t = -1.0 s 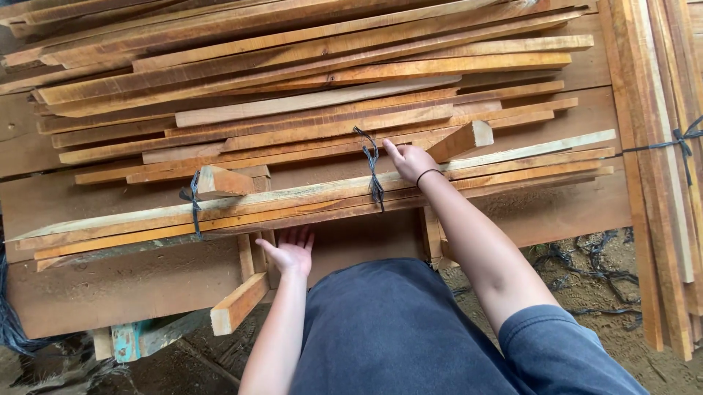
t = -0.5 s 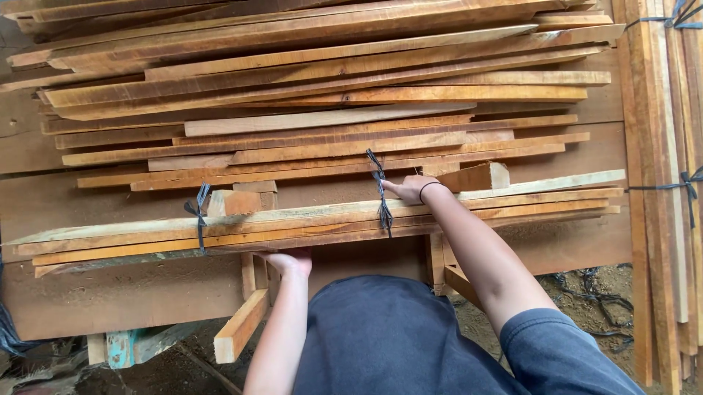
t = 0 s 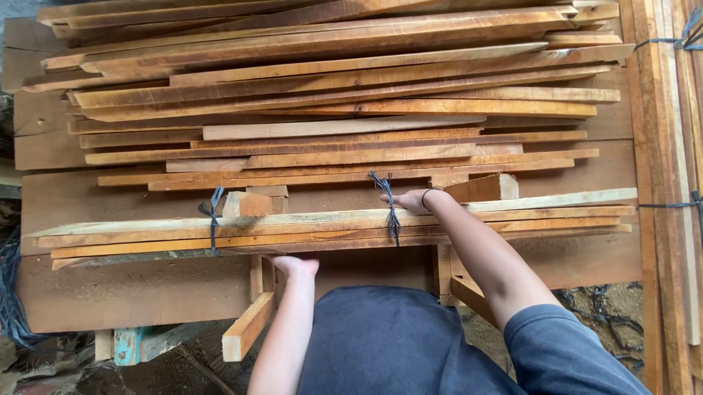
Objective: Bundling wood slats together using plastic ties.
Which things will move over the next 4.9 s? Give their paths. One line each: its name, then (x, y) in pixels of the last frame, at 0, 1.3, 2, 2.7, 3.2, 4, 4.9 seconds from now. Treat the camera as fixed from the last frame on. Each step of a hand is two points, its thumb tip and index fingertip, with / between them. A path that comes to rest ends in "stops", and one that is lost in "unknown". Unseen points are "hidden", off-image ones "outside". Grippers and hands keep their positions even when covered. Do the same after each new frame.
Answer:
tied bundle of wood slats: (330, 228) (386, 223) (602, 151) (667, 136) (663, 123) (656, 118) outside
left hand: (262, 247)/(284, 230) (307, 235)/(336, 214) (615, 91)/(606, 105) outside outside/(701, 71) (702, 109)/(682, 61) (572, 13)/outside
right hand: (379, 196)/(405, 207) (569, 237)/(552, 245) outside/(685, 238) outside/(685, 231) outside/(683, 211) (676, 214)/outside (642, 125)/outside

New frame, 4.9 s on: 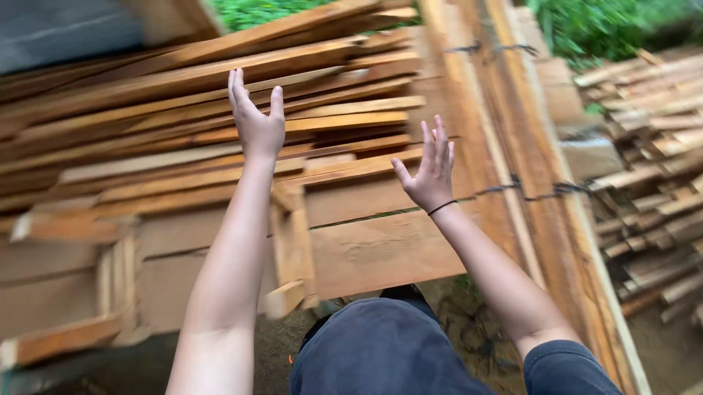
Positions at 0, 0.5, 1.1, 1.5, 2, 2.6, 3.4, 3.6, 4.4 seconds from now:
bunch of loose wood slats: (187, 88) (187, 88) (187, 88) (187, 88) (187, 88) (165, 85) (180, 110) (175, 129) (192, 170)
left hand: (275, 89)/(239, 71) (92, 182)/(67, 177) (81, 187)/(76, 185) (85, 182)/(88, 184) (92, 188)/(96, 189) (143, 96)/(138, 89) (156, 117)/(142, 110) (156, 133)/(138, 122) (173, 166)/(162, 148)
right hand: (393, 161)/(425, 124) (242, 152)/(249, 130) (239, 147)/(248, 131) (241, 138)/(250, 128) (239, 141)/(247, 130) (208, 84)/(229, 69) (210, 119)/(224, 78) (215, 139)/(230, 103) (221, 156)/(231, 135)

